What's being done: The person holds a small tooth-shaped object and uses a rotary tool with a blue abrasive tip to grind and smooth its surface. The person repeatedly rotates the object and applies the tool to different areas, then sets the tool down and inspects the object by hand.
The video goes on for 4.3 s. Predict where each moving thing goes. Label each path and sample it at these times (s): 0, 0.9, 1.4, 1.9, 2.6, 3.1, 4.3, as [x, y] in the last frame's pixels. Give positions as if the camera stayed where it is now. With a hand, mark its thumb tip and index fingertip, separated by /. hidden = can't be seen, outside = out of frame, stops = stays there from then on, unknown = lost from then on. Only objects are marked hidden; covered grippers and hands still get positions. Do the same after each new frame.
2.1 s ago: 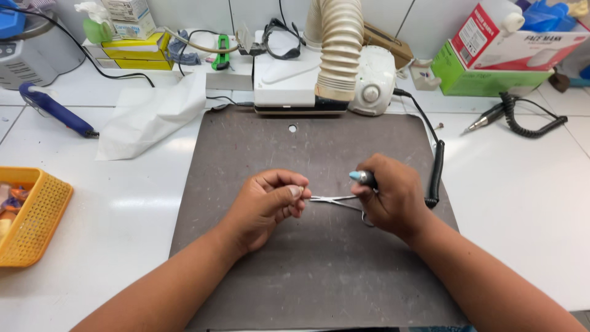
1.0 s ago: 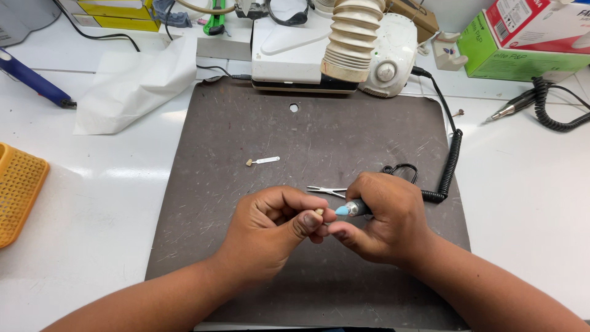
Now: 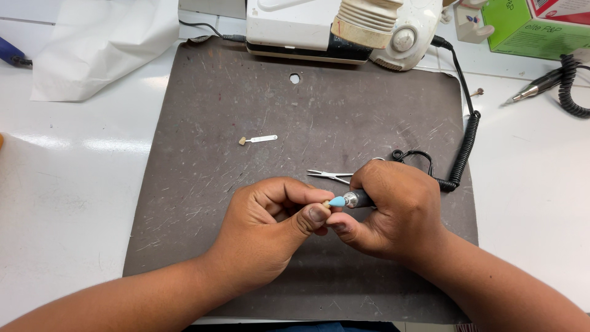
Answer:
small beige tooth crown: [326, 204] [329, 202] [329, 199] [327, 199] [329, 201] [329, 206] [331, 223]
black rotary handpiece with blue tip: [362, 198] [366, 196] [367, 196] [365, 194] [368, 196] [375, 200] [370, 210]
left hand: [323, 210]/[331, 203] [325, 207]/[336, 201] [325, 208]/[335, 202] [323, 206]/[333, 199] [326, 208]/[335, 201] [321, 214]/[326, 207] [324, 228]/[323, 224]
right hand: [327, 222]/[363, 198] [326, 220]/[366, 198] [326, 220]/[363, 196] [325, 220]/[363, 196] [326, 221]/[366, 197] [332, 223]/[370, 201] [327, 240]/[370, 209]

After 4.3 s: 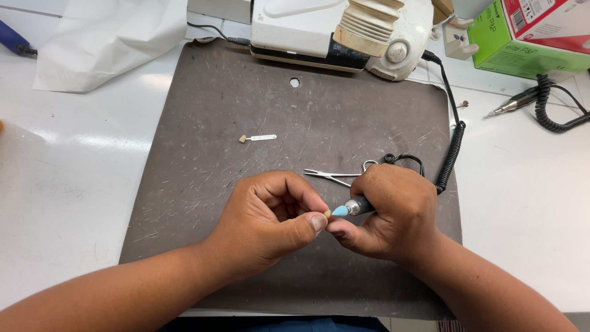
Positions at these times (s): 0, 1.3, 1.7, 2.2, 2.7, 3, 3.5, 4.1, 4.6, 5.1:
left hand: [321, 218]/[320, 215] [320, 223]/[316, 218] [320, 221]/[316, 217] [315, 228]/[309, 225] [315, 229]/[312, 224] [316, 229]/[311, 222] [317, 229]/[313, 224] [315, 225]/[314, 219] stops

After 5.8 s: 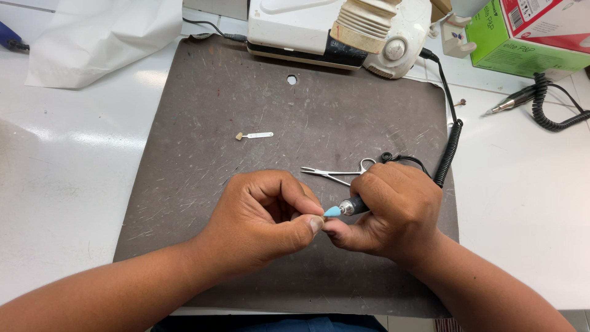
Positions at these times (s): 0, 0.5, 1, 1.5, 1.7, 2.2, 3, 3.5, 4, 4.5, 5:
small beige tooth crown: [324, 219] [323, 218] [324, 220] [324, 219] [324, 218] [322, 214] [331, 208] [337, 207] [338, 211] [338, 215] [338, 221]
black rotary handpiece with blue tip: [359, 205] [360, 207] [359, 209] [360, 206] [362, 205] [370, 229] [369, 234] [376, 217] [376, 225] [378, 225] [380, 222]
left hand: [316, 223]/[313, 219] [317, 223]/[313, 218] [315, 226]/[313, 219] [316, 226]/[315, 219] [315, 224]/[312, 218] [313, 213]/[314, 208] [324, 211]/[325, 206] [324, 217]/[333, 205] [329, 221]/[330, 209] [330, 225]/[331, 214] [333, 229]/[333, 220]
right hand: [318, 223]/[364, 204] [319, 223]/[365, 206] [317, 225]/[364, 205] [318, 225]/[365, 205] [319, 223]/[369, 206] [324, 226]/[348, 201] [330, 213]/[340, 205] [340, 215]/[344, 208] [339, 221]/[343, 216] [340, 223]/[346, 223] [342, 233]/[353, 219]

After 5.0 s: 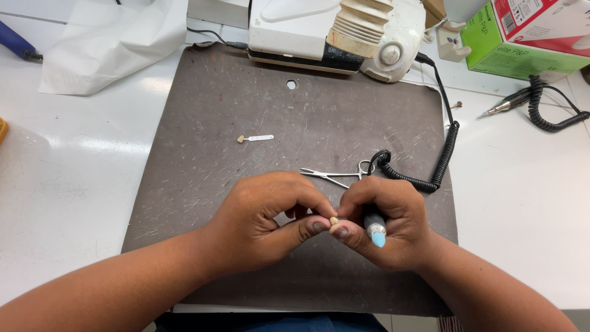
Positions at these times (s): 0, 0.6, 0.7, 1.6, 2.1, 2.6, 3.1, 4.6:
small beige tooth crown: [334, 220] [333, 214] [333, 213] [325, 228] [324, 229] [324, 228] [323, 225] [317, 219]
black rotary handpiece with blue tip: [374, 220] [382, 223] [384, 222] [367, 213] [361, 217] [360, 216] [360, 214] [355, 210]
left hand: [329, 227]/[328, 219] [325, 218]/[335, 212] [325, 218]/[336, 212] [326, 237]/[317, 227] [323, 236]/[315, 228] [323, 235]/[315, 227] [324, 233]/[314, 225] [318, 225]/[307, 219]
right hand: [338, 231]/[348, 219] [333, 225]/[341, 209] [333, 224]/[343, 209] [325, 238]/[372, 213] [322, 239]/[368, 216] [320, 238]/[369, 217] [321, 233]/[371, 213] [316, 222]/[366, 205]

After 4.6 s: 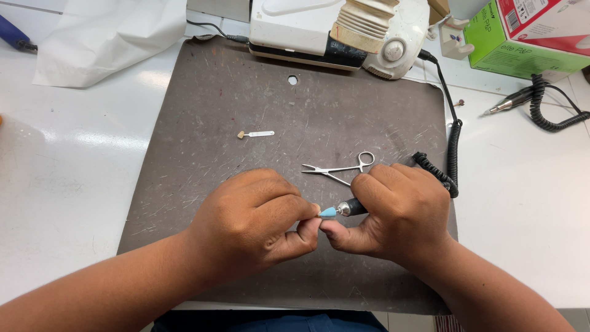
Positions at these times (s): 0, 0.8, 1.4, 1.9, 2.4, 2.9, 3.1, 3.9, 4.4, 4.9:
small beige tooth crown: [319, 215] [332, 217] [330, 213] [328, 210] [331, 210] [336, 221] [338, 225] [337, 228] [333, 232] [334, 236]
black rotary handpiece with blue tip: [357, 207] [373, 209] [368, 206] [365, 206] [370, 206] [387, 254] [388, 249] [395, 250] [393, 242] [371, 219]
left hand: [319, 221]/[309, 215] [327, 227]/[329, 216] [327, 225]/[322, 216] [324, 224]/[320, 212] [328, 225]/[323, 214] [331, 229]/[334, 223] [329, 234]/[337, 224] [330, 238]/[333, 235] [326, 239]/[327, 235] [327, 249]/[328, 236]
right hand: [317, 219]/[368, 202] [327, 229]/[377, 209] [325, 222]/[376, 205] [324, 221]/[374, 204] [329, 224]/[377, 205] [334, 232]/[337, 216] [334, 233]/[343, 218] [336, 240]/[343, 220] [333, 247]/[363, 221] [329, 250]/[371, 221]

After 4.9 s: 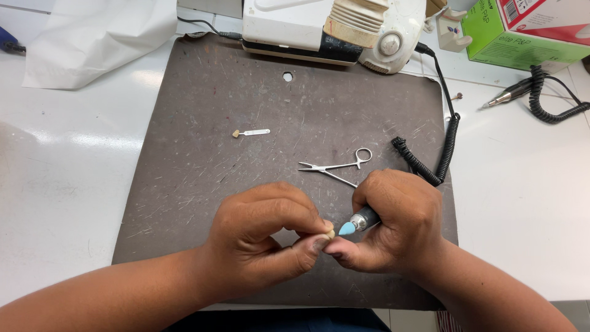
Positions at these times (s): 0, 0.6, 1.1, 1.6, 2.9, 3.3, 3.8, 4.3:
small beige tooth crown: [330, 234] [331, 235] [331, 234] [332, 227] [328, 222] [327, 221] [327, 224] [329, 232]
left hand: [323, 248]/[324, 235] [325, 248]/[326, 235] [326, 245]/[326, 235] [322, 230]/[324, 228] [321, 231]/[319, 229] [321, 231]/[319, 226] [323, 234]/[319, 229] [320, 240]/[321, 233]
right hand: [325, 249]/[368, 218] [325, 248]/[366, 219] [324, 245]/[366, 219] [326, 248]/[368, 220] [317, 234]/[370, 214] stops

